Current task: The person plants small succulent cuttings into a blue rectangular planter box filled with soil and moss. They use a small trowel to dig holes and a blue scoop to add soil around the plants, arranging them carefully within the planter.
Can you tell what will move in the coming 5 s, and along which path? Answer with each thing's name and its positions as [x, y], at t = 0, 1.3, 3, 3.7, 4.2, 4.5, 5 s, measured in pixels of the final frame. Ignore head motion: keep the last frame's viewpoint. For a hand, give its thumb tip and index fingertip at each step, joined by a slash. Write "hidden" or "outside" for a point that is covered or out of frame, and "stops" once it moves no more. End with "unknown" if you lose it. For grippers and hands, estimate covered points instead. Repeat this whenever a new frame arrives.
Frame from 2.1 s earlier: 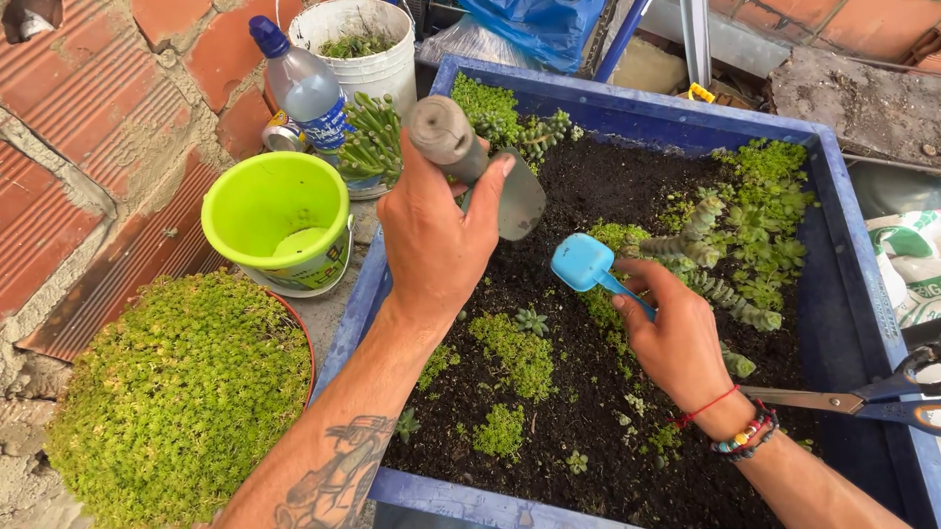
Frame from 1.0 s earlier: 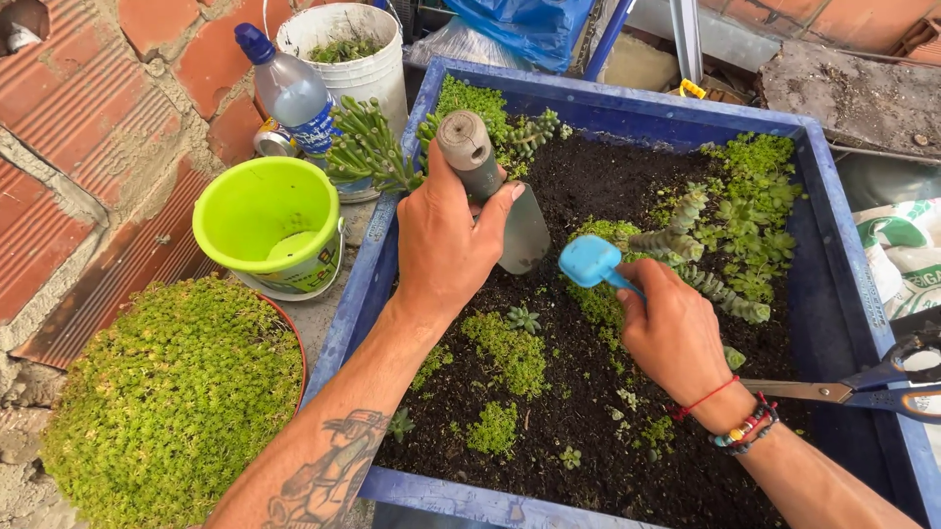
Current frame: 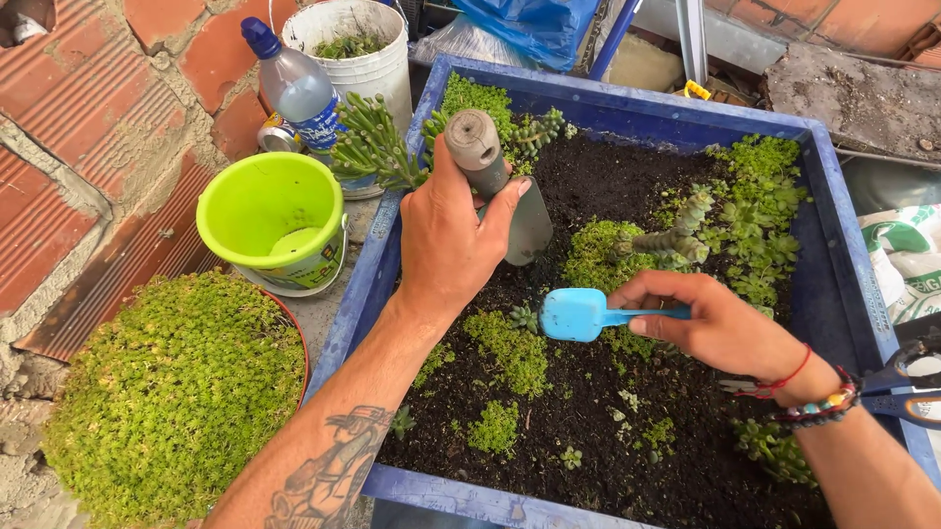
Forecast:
metal garden trowel with dark green handle: [503, 194] [511, 201] [505, 320] [499, 325] [506, 314] stops
small blue plastic scoop: [588, 314] [584, 327] [875, 215] [656, 131] [646, 135] [618, 125] [597, 122]
left hand: [520, 188]/[475, 133] [529, 196]/[495, 150] [523, 327]/[508, 287] [516, 308]/[501, 284] [530, 298]/[509, 283] [521, 304]/[507, 284] [527, 304]/[508, 291]
right hand: [640, 329]/[615, 313] [635, 340]/[610, 323] [926, 238]/[937, 199] [674, 135]/[675, 124] [654, 138]/[667, 132] [626, 132]/[635, 123] [619, 139]/[620, 131]

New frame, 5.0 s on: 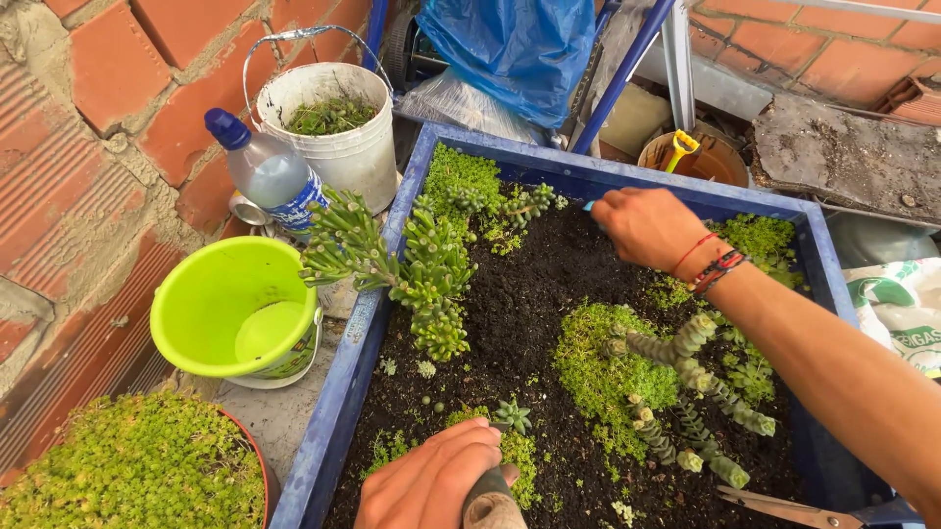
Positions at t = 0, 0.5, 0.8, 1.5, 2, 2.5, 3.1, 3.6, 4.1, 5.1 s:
metal garden trowel with dark green handle: [490, 495] [484, 489] [472, 484] [473, 483] [470, 483] [457, 477] [464, 477] [468, 479] [475, 480] [435, 429]
small blue plastic scoop: [591, 207] [585, 217] [575, 244] [541, 257] [539, 261] [574, 273] [577, 231] [575, 222] [560, 222] [685, 211]
left hand: [516, 474]/[495, 461] [513, 471]/[492, 454] [507, 469]/[488, 450] [508, 462]/[485, 442] [508, 462]/[483, 445] [503, 459]/[481, 440] [505, 462]/[482, 445] [503, 462]/[483, 443] [506, 465]/[484, 445] [467, 463]/[438, 435]
right hand: [615, 226]/[615, 219] [609, 234]/[604, 226] [603, 255]/[599, 246] [573, 270]/[563, 262] [567, 281]/[554, 272] [589, 278]/[586, 273] [602, 260]/[588, 247] [591, 232]/[589, 223] [592, 256]/[570, 231] [738, 219]/[727, 197]

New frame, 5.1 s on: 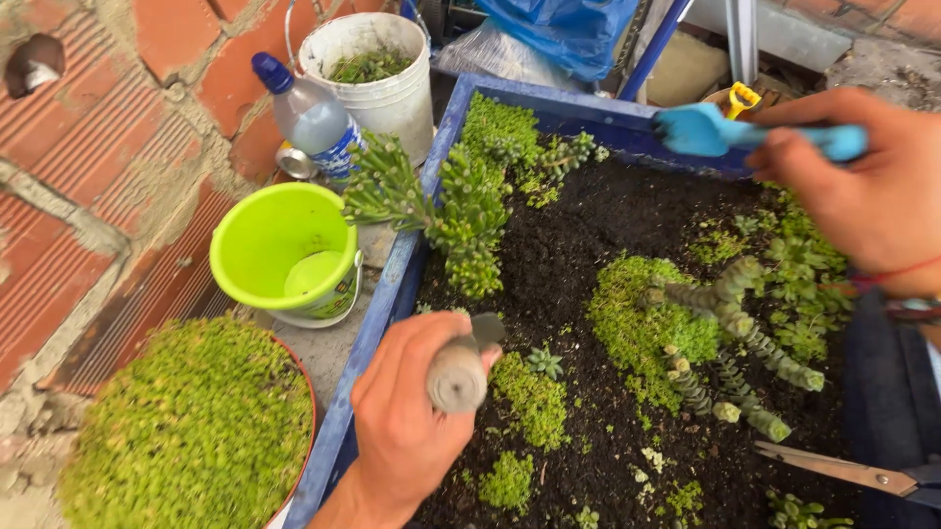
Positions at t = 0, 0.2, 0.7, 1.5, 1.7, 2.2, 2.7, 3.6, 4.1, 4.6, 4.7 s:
metal garden trowel with dark green handle: [468, 357] [435, 334] [386, 346] [380, 398] [379, 397] [395, 398] stops
small blue plastic scoop: [723, 134] [803, 93] [768, 221] [803, 204] [781, 159] [696, 169] [671, 181] [667, 143] [658, 150] [631, 146] [628, 145]
left hand: [489, 356]/[461, 325] [464, 350]/[426, 330] [409, 365]/[337, 324] [371, 392]/[249, 331] [355, 389]/[234, 330] [536, 233]/[525, 226] [586, 151]/[610, 133] [588, 133]/[596, 128] [591, 147]/[588, 138] [580, 142]/[580, 139] [578, 141]/[578, 139]
right hand: [782, 138]/[771, 115] [882, 107]/[864, 78] [899, 266]/[862, 221] outside/[921, 203] [899, 174]/[876, 151] [751, 154]/[734, 154] [703, 179]/[692, 172] [697, 151]/[688, 139] [693, 151]/[680, 143] [669, 168]/[653, 158] [667, 167]/[650, 160]

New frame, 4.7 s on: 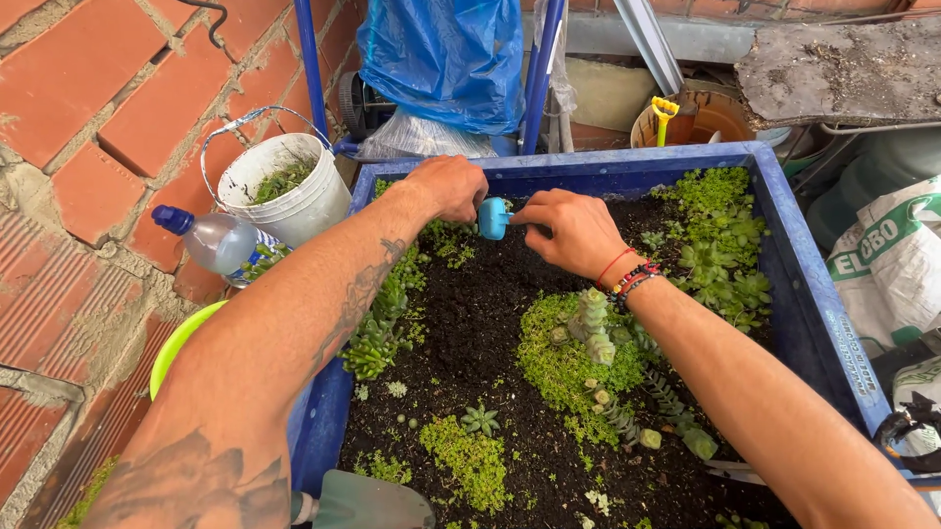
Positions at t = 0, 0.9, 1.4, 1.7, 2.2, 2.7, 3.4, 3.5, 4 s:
small blue plastic scoop: [496, 219] [491, 216] [482, 218] [481, 228] [479, 235] [503, 236] [482, 204] [487, 210] [486, 214]
right hand: [535, 230]/[521, 226] [514, 217]/[514, 214] [509, 222]/[509, 222] [504, 234]/[509, 229] [510, 246]/[512, 244] [530, 240]/[532, 238] [514, 206]/[511, 202] [513, 206]/[512, 201] [513, 217]/[515, 210]

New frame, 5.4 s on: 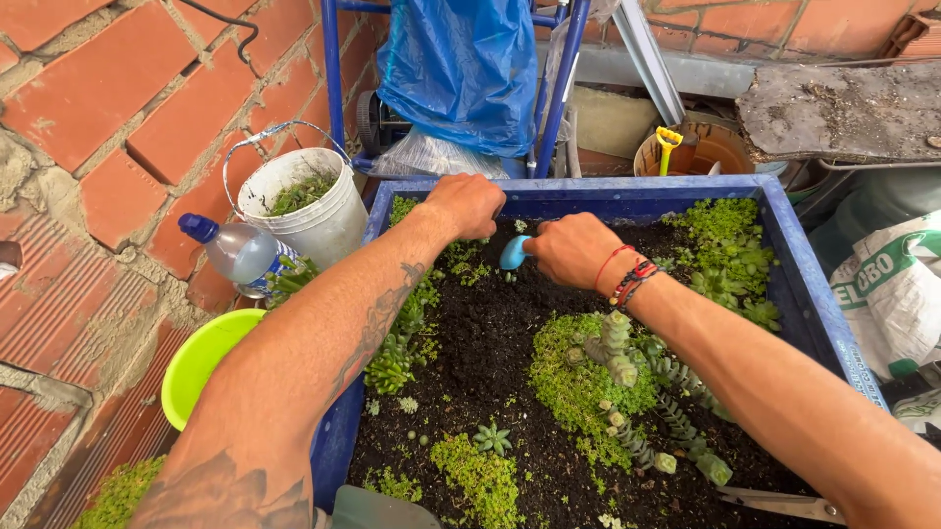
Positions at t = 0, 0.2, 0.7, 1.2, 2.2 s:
small blue plastic scoop: [515, 251] [519, 251] [562, 241] [519, 229] [511, 230]
left hand: [488, 228]/[487, 222] [499, 224]/[500, 195] [464, 248]/[466, 232] [440, 275]/[433, 276] outside
right hand: [543, 263]/[542, 252] [551, 265]/[549, 256] [586, 253]/[594, 246] [541, 232]/[544, 226] [536, 228]/[542, 223]

